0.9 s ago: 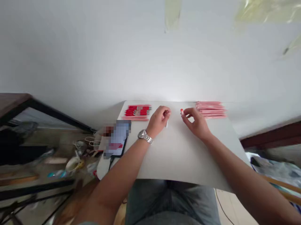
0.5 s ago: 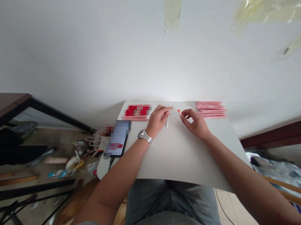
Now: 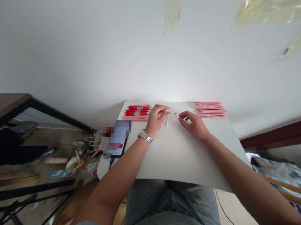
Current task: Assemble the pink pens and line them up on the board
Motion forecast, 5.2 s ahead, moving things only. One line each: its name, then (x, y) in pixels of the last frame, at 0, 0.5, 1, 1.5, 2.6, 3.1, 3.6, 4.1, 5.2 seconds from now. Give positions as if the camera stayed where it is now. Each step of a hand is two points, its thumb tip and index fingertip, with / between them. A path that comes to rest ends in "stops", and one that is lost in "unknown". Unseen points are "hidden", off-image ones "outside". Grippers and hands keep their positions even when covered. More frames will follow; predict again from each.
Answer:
pink pen upper barrel: (178, 116) (178, 117) (178, 117) (179, 117) (179, 117) (179, 116) (180, 114) (181, 116) (185, 117)
left hand: (169, 110)/(170, 109) (170, 110)/(170, 110) (173, 114)/(174, 114) (174, 115)/(175, 114) (174, 115)/(173, 114) (174, 115)/(176, 113) (170, 111)/(172, 110) (166, 109)/(168, 109) (165, 108)/(167, 109)
right hand: (180, 119)/(180, 118) (180, 120)/(179, 119) (180, 120)/(179, 118) (181, 119)/(179, 118) (180, 119)/(179, 118) (180, 119)/(179, 118) (180, 118)/(181, 116) (182, 117)/(185, 111) (184, 115)/(187, 112)

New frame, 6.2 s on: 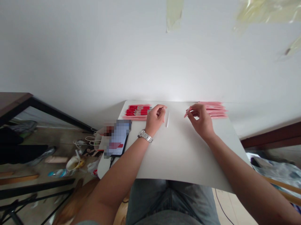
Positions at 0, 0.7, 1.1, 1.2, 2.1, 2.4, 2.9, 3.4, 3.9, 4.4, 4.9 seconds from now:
pink pen upper barrel: (187, 113) (186, 115) (187, 114) (187, 114) (185, 115) (185, 115) (185, 115) (185, 115) (183, 113) (181, 114) (180, 116)
white pen refill: (168, 118) (168, 118) (168, 118) (168, 118) (169, 115) (170, 118) (172, 119) (171, 118) (168, 113) (165, 109) (166, 108)
left hand: (166, 108)/(167, 110) (165, 109)/(166, 110) (161, 110)/(163, 110) (162, 111)/(163, 110) (168, 118)/(166, 119) (167, 118)/(166, 119) (169, 120)/(168, 121) (169, 120)/(168, 120) (167, 113)/(167, 113) (167, 109)/(164, 109) (167, 108)/(165, 109)
right hand: (187, 113)/(190, 109) (187, 113)/(189, 107) (187, 113)/(189, 107) (187, 112)/(188, 106) (186, 114)/(185, 107) (185, 114)/(185, 108) (184, 115)/(184, 108) (184, 115)/(184, 108) (184, 115)/(183, 108) (182, 117)/(181, 111) (181, 118)/(178, 115)

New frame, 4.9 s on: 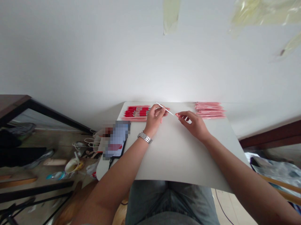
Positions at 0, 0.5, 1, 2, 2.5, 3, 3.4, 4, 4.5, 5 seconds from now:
white pen refill: (165, 109) (166, 110) (169, 111) (172, 113) (172, 113) (173, 113) (173, 112) (174, 109) stops
left hand: (166, 108)/(164, 110) (167, 109)/(164, 110) (170, 112)/(169, 112) (171, 112)/(171, 112) (172, 113)/(171, 113) (171, 113)/(172, 113) (171, 113)/(171, 113) (157, 111)/(159, 109) (159, 117)/(161, 115) (161, 116)/(161, 115)

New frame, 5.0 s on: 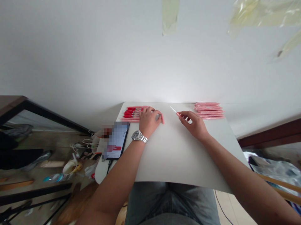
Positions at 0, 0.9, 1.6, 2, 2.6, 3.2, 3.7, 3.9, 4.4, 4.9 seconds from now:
left hand: (161, 116)/(161, 116) (163, 112)/(162, 110) (162, 108)/(160, 106) (163, 109)/(160, 109) (164, 109)/(162, 108) (166, 112)/(165, 110) (167, 113)/(167, 112) (168, 112)/(167, 111) (167, 112)/(167, 110) (163, 110)/(163, 112)

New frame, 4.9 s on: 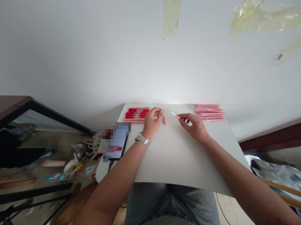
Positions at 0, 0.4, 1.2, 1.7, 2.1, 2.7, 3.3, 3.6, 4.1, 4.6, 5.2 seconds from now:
pink pen lower barrel: (164, 119) (164, 119) (163, 119) (160, 114) (162, 114) (160, 109) stops
left hand: (164, 111)/(163, 113) (165, 117)/(166, 116) (166, 120)/(168, 119) (165, 113)/(165, 109) (164, 110)/(163, 107) (157, 107)/(155, 106) stops

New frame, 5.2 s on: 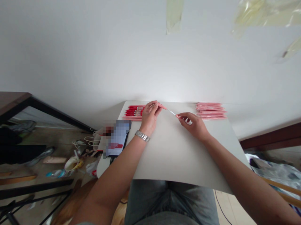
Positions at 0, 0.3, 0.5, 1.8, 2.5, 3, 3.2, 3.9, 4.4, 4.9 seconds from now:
pink pen lower barrel: (161, 106) (163, 107) (166, 108) (171, 113) (170, 111) (168, 110) stops
left hand: (158, 104)/(156, 103) (159, 104)/(158, 103) (162, 105)/(161, 105) (169, 111)/(168, 109) (172, 112)/(171, 113) (169, 110)/(169, 111) (169, 110)/(170, 111) (169, 109)/(169, 109) (170, 110)/(171, 110) (170, 110)/(171, 111)
right hand: (180, 120)/(178, 117) (180, 120)/(178, 117) (180, 120)/(178, 117) (180, 120)/(178, 118) (180, 120)/(179, 115) (182, 118)/(182, 116) (182, 117)/(181, 115) (182, 117)/(183, 114) (185, 115)/(183, 118) (185, 115)/(181, 118)

